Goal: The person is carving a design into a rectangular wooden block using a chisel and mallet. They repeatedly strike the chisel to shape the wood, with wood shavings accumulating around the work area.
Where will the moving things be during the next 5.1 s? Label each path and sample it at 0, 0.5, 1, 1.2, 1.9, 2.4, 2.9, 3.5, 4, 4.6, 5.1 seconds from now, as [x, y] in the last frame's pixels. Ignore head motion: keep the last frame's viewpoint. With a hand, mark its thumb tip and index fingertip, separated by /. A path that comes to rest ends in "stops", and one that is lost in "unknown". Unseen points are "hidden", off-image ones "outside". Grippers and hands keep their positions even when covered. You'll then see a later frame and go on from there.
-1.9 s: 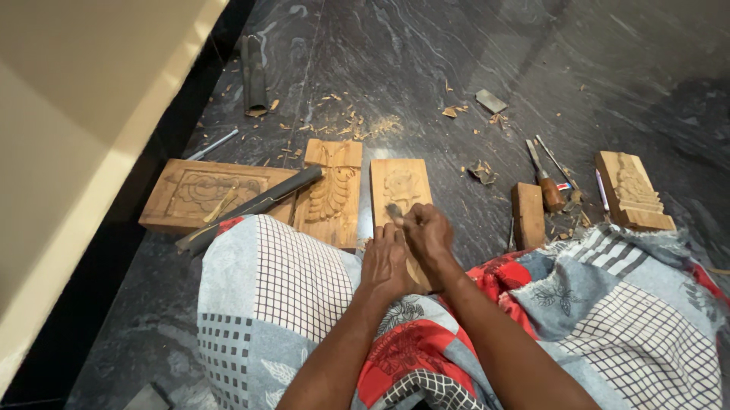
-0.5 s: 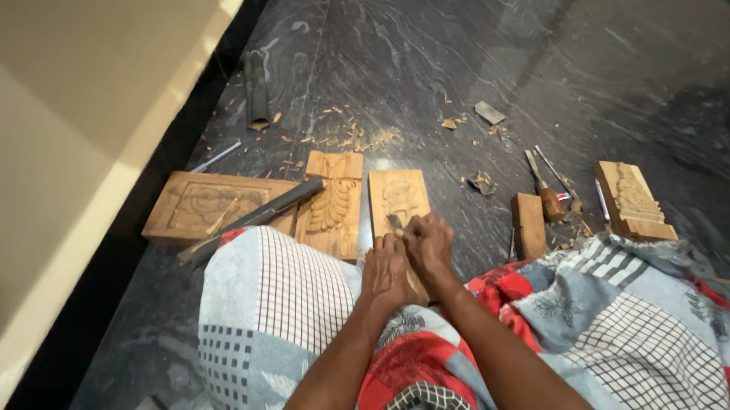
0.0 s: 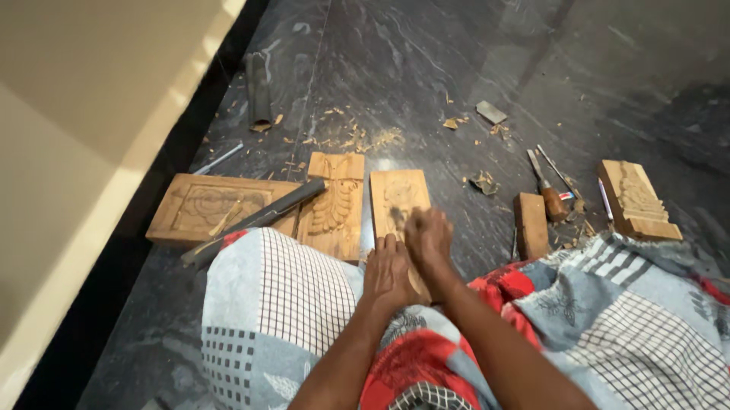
small folded piece of sandpaper: [398, 216] [446, 210] [407, 212] [411, 211] [441, 204] [444, 207] [418, 210] [411, 217] hidden hidden hidden
right hand: [408, 216]/[413, 221] [443, 203]/[447, 210] [413, 216]/[421, 220] [413, 212]/[421, 219] [438, 203]/[442, 204] [443, 216]/[441, 202] [418, 214]/[420, 208] [413, 218]/[412, 216] [408, 219]/[411, 223] stops

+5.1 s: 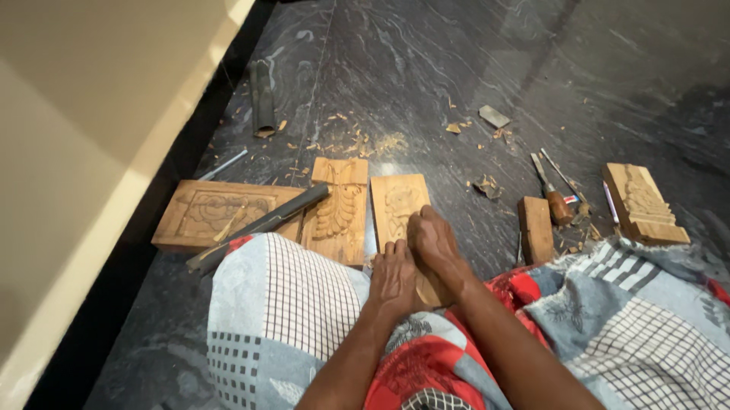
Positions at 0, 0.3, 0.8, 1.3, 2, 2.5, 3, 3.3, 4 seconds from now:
left hand: [435, 302]/[410, 247] [437, 305]/[412, 250] [432, 304]/[412, 251] [432, 309]/[406, 259] [434, 306]/[409, 252] [429, 307]/[409, 254] [427, 299]/[411, 254] [421, 306]/[410, 277] [418, 300]/[412, 260]

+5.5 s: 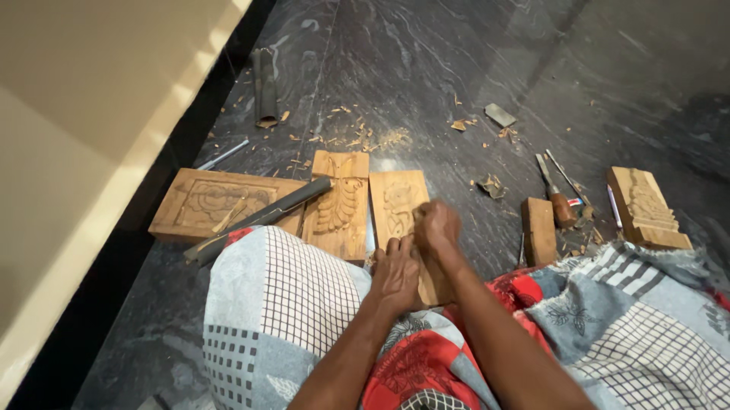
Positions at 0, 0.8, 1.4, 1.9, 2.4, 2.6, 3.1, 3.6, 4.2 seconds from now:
small folded piece of sandpaper: [417, 213] [414, 211] [418, 214] [416, 210] [439, 215] [454, 209] [413, 214] hidden hidden
left hand: [429, 304]/[412, 254] [423, 306]/[410, 262] [424, 303]/[412, 270] [423, 298]/[412, 253] [430, 305]/[412, 256] [427, 305]/[415, 252] [434, 300]/[421, 248] [430, 304]/[415, 254] [420, 303]/[412, 264]
right hand: [418, 213]/[418, 210] [417, 213]/[418, 211] [417, 214]/[419, 212] [418, 213]/[419, 211] [436, 214]/[434, 213] [452, 209]/[451, 208] [417, 210]/[419, 215] [427, 211]/[427, 217] [425, 207]/[425, 211]

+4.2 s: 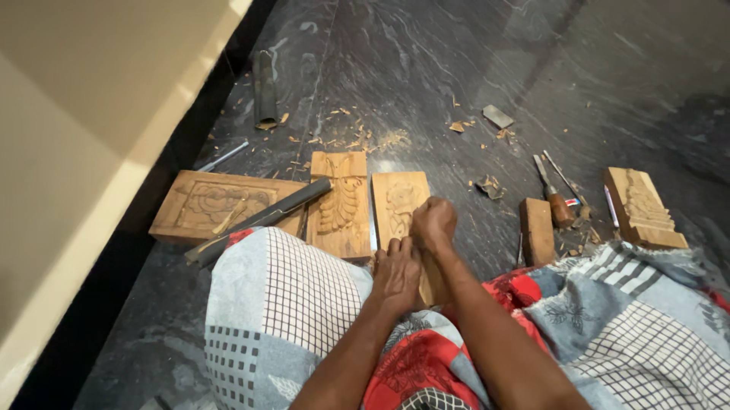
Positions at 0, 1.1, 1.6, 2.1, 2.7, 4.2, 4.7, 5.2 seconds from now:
small folded piece of sandpaper: hidden [434, 223] [421, 221] hidden hidden [445, 215] [423, 217] [420, 222]
left hand: [423, 304]/[416, 264] [435, 305]/[420, 259] [438, 309]/[421, 269] [441, 297]/[428, 258] [438, 308]/[422, 267] [435, 309]/[415, 255] [443, 307]/[421, 252] [437, 302]/[424, 256]
right hand: [428, 208]/[428, 212] [434, 219]/[437, 217] [425, 218]/[427, 222] [426, 216]/[429, 218] [423, 218]/[426, 223] [446, 216]/[447, 219] [420, 217]/[424, 214] [418, 224]/[420, 223]

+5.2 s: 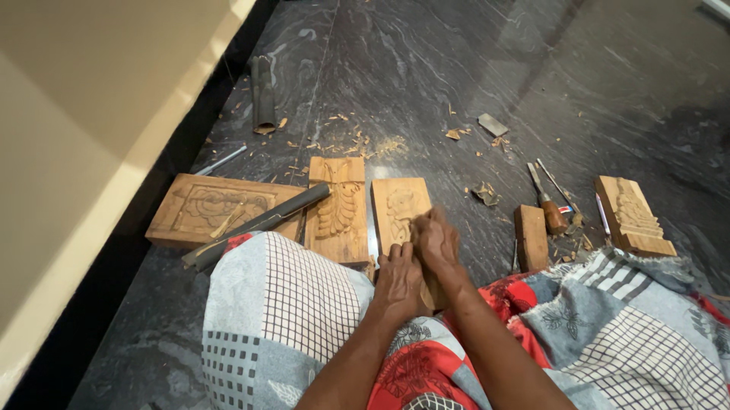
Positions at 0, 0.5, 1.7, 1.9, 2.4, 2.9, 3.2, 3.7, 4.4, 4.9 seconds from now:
small folded piece of sandpaper: [415, 225] [415, 229] [453, 212] [436, 214] [418, 231] [423, 233] [422, 232] [422, 219] [418, 230] [414, 221]
right hand: [414, 227]/[416, 226] [417, 233]/[418, 232] [457, 212]/[452, 211] [438, 222]/[435, 218] [421, 235]/[419, 231] [422, 228]/[426, 230] [420, 226]/[424, 225] [421, 221]/[424, 221] [415, 228]/[418, 225] [415, 227]/[417, 226]

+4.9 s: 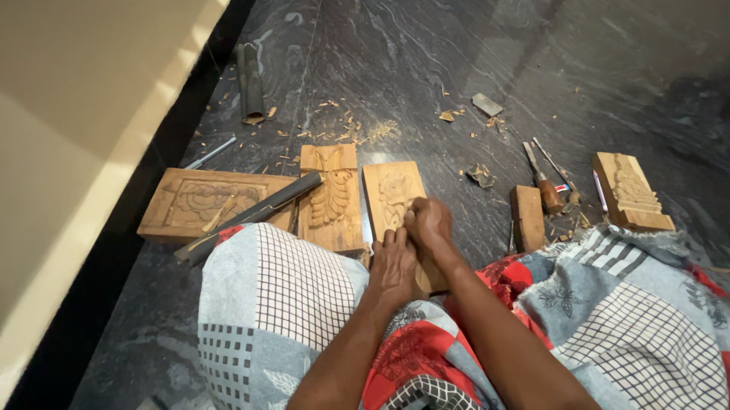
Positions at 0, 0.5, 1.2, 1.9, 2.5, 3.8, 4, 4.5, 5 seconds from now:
small folded piece of sandpaper: [409, 211] [406, 213] [412, 222] [411, 210] [453, 211] [408, 213] [408, 211] [430, 203] [416, 212]
left hand: [426, 294]/[414, 253] [423, 286]/[413, 248] [429, 288]/[415, 242] [429, 292]/[415, 248] [424, 289]/[409, 240] [429, 291]/[413, 238] [427, 290]/[413, 247] [427, 293]/[408, 246] [428, 292]/[413, 239]
right hand: [410, 217]/[412, 216] [409, 216]/[413, 213] [410, 217]/[413, 216] [408, 218]/[412, 215] [449, 211]/[447, 212] [410, 215]/[411, 211] [409, 209]/[410, 207] [430, 200]/[427, 205] [417, 211]/[417, 214]

